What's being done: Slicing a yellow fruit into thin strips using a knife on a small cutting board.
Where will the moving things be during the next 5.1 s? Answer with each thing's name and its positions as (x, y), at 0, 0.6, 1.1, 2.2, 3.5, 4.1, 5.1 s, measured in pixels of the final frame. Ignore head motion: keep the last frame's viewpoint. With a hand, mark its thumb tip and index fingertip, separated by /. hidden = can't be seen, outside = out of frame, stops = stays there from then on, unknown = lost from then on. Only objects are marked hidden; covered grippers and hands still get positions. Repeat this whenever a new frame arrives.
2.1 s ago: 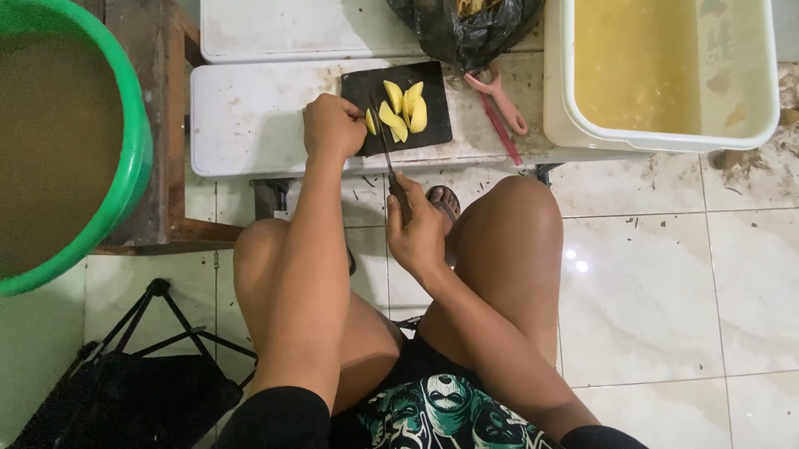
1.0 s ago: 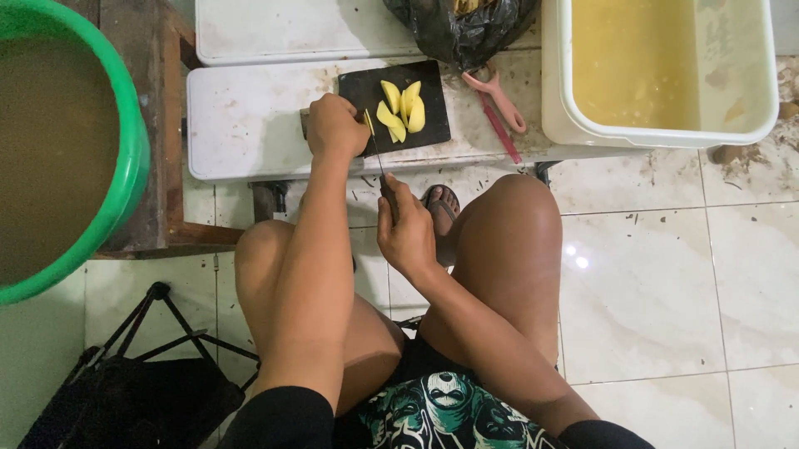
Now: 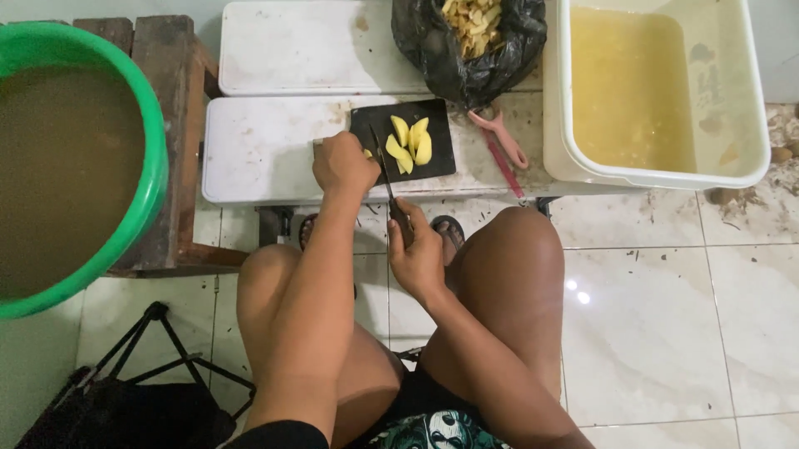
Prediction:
kitchen knife with dark handle: (388, 186) (388, 191) (387, 194) (402, 201) (394, 194) (388, 197) (386, 195)
right hand: (395, 220)/(398, 197) (395, 224)/(395, 206) (392, 226)/(394, 207) (406, 236)/(409, 216) (401, 228)/(401, 208) (394, 231)/(396, 207) (390, 231)/(393, 208)

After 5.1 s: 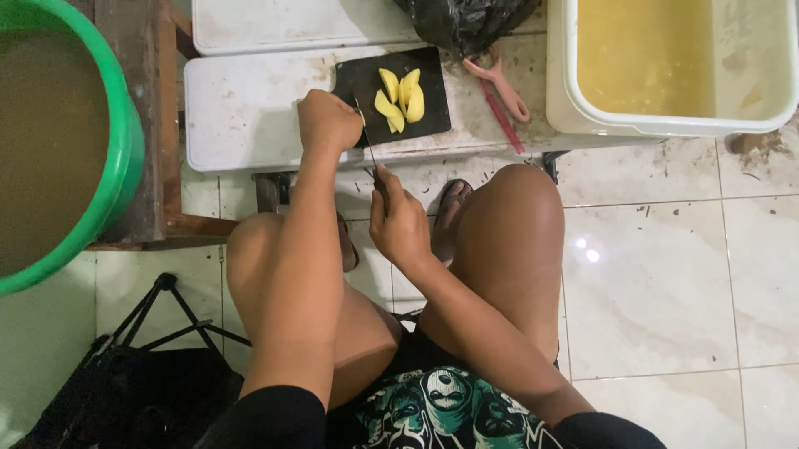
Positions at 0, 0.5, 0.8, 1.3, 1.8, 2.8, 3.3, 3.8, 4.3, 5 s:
kitchen knife with dark handle: (372, 156) (394, 161) (393, 160) (396, 158) (415, 140) (438, 130) (377, 161) (398, 145) (392, 155) (389, 157)
small yellow fruit wedge: (361, 117) (359, 114) (372, 114) (380, 105) (371, 118) (371, 118) (371, 118) hidden hidden hidden
yellow fruit wedge: (388, 84) (388, 84) (388, 84) (388, 84) (388, 84) (391, 83) (333, 68) (342, 89) (368, 109) (373, 111)
left hand: (347, 117)/(349, 115) (349, 116)/(349, 108) (356, 98)/(346, 89) (368, 96)/(352, 84) (359, 80)/(361, 70) (376, 82)/(389, 75) (316, 78)/(336, 82) (330, 99)/(334, 93) (361, 119)/(364, 135) (362, 112)/(364, 122)
right hand: (378, 194)/(380, 169) (402, 203)/(402, 179) (402, 203)/(395, 176) (409, 204)/(398, 175) (426, 193)/(426, 161) (440, 176)/(449, 148) (399, 201)/(394, 173) (413, 181)/(410, 151) (400, 194)/(402, 165) (396, 198)/(395, 166)

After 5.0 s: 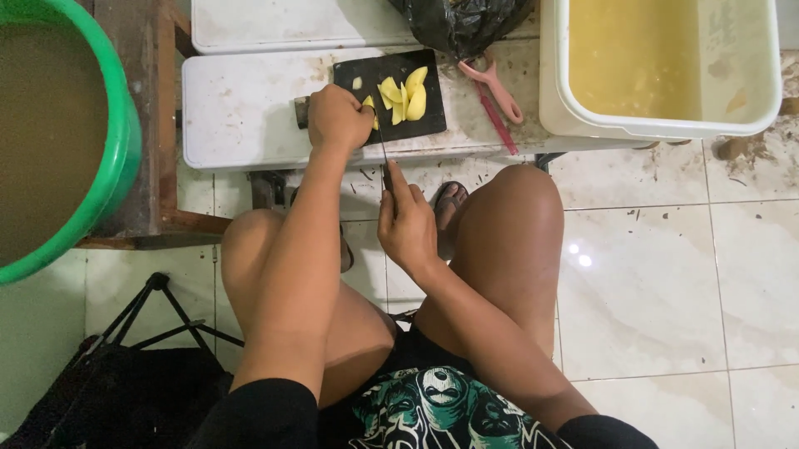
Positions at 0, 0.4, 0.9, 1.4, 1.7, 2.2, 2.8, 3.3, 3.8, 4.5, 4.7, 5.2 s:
kitchen knife with dark handle: (385, 153) (381, 153) (380, 154) (380, 152) (380, 157) (383, 165) (398, 148) (400, 143) (383, 150) (376, 151) stops
left hand: (358, 111)/(360, 121) (362, 109)/(351, 125) (361, 110)/(358, 126) (361, 110)/(352, 122) (359, 109)/(353, 123) (359, 111)/(352, 121) (374, 95)/(362, 98) (396, 81)/(361, 64) (358, 107)/(364, 108) (358, 107)/(359, 108) (353, 112)/(349, 118) (358, 106)/(359, 106)
right hand: (391, 194)/(391, 163) (384, 196)/(389, 160) (382, 198)/(388, 163) (384, 190)/(388, 156) (384, 201)/(389, 166) (388, 210)/(391, 176) (404, 199)/(402, 164) (406, 194)/(404, 159) (387, 192)/(393, 158) (379, 194)/(384, 159) (377, 194)/(383, 158) (376, 185)/(381, 152)

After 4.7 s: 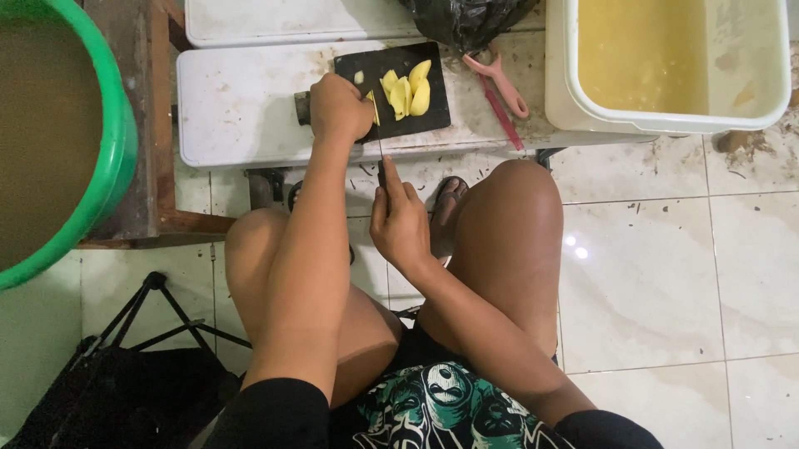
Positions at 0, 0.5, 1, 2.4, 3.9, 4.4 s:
left hand: (356, 107)/(353, 115) (361, 101)/(363, 102) (361, 103)/(360, 105) (361, 103)/(367, 110) (356, 113)/(356, 112) (360, 111)/(367, 110)
right hand: (383, 193)/(389, 156) (382, 183)/(387, 149) (384, 202)/(391, 172) (389, 191)/(394, 159) stops

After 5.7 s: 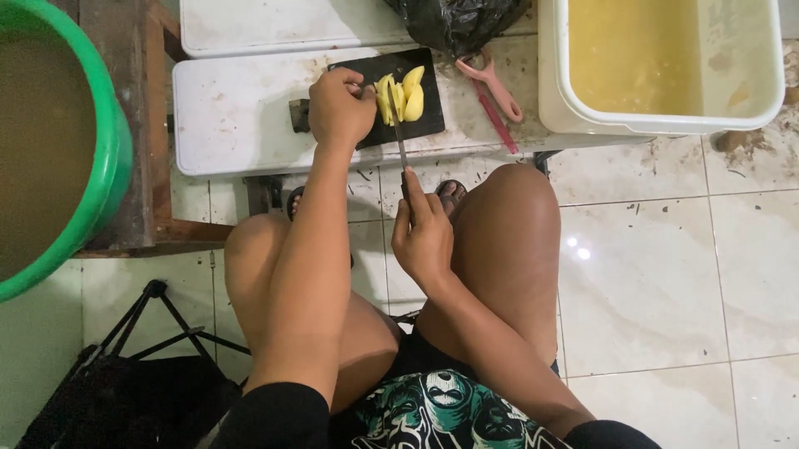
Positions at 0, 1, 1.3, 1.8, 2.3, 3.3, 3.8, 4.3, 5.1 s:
kitchen knife with dark handle: (402, 151) (380, 162) (378, 162) (378, 160) (390, 175) (403, 150) (405, 154) (398, 153) (382, 158)
left hand: (370, 89)/(363, 81) (354, 122)/(353, 112) (356, 122)/(354, 125) (357, 122)/(356, 121) (360, 124)/(353, 120) (381, 110)/(397, 80) (357, 120)/(372, 108) (354, 108)/(356, 120) (351, 119)/(357, 124)
right hand: (407, 205)/(409, 172) (385, 205)/(389, 172) (385, 207)/(389, 171) (385, 205)/(390, 168) (402, 220)/(401, 187) (407, 202)/(411, 166) (409, 197)/(413, 162) (404, 196)/(406, 162) (391, 201)/(391, 168)

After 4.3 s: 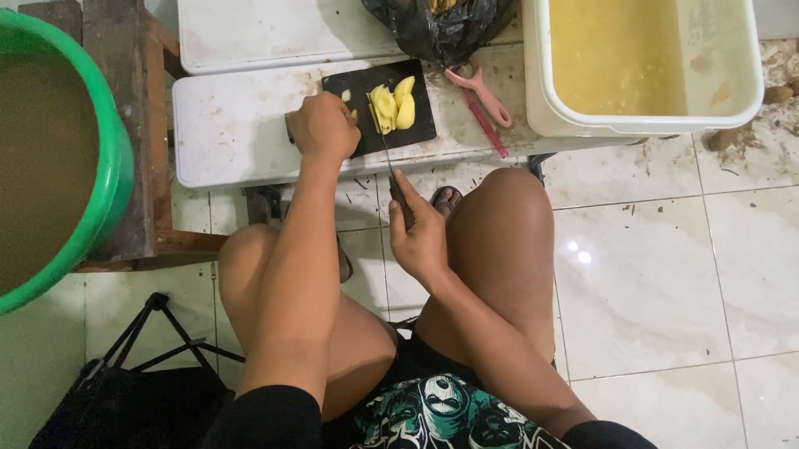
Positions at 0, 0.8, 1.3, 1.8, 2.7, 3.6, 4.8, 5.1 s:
kitchen knife with dark handle: (388, 160) (373, 166) (371, 169) (369, 166) (377, 158) (386, 154) (365, 166) (383, 157)
yellow fruit wedge: (353, 117) (360, 133) (359, 131) (359, 131) (357, 105) hidden hidden hidden
thick yellow fruit wedge: (406, 112) (406, 112) (406, 112) (406, 112) (406, 112) (406, 112) (338, 57) (344, 97)
left hand: (346, 119)/(348, 130) (344, 129)/(350, 134) (343, 130)/(350, 131) (345, 129)/(350, 131) (358, 103)/(335, 79) (385, 87)/(373, 67) (331, 61)/(334, 51) (322, 88)/(335, 92)
right hand: (396, 201)/(397, 168) (384, 206)/(383, 174) (381, 208)/(380, 177) (378, 205)/(377, 174) (387, 202)/(379, 171) (395, 199)/(389, 167) (378, 208)/(378, 177) (395, 197)/(393, 167)

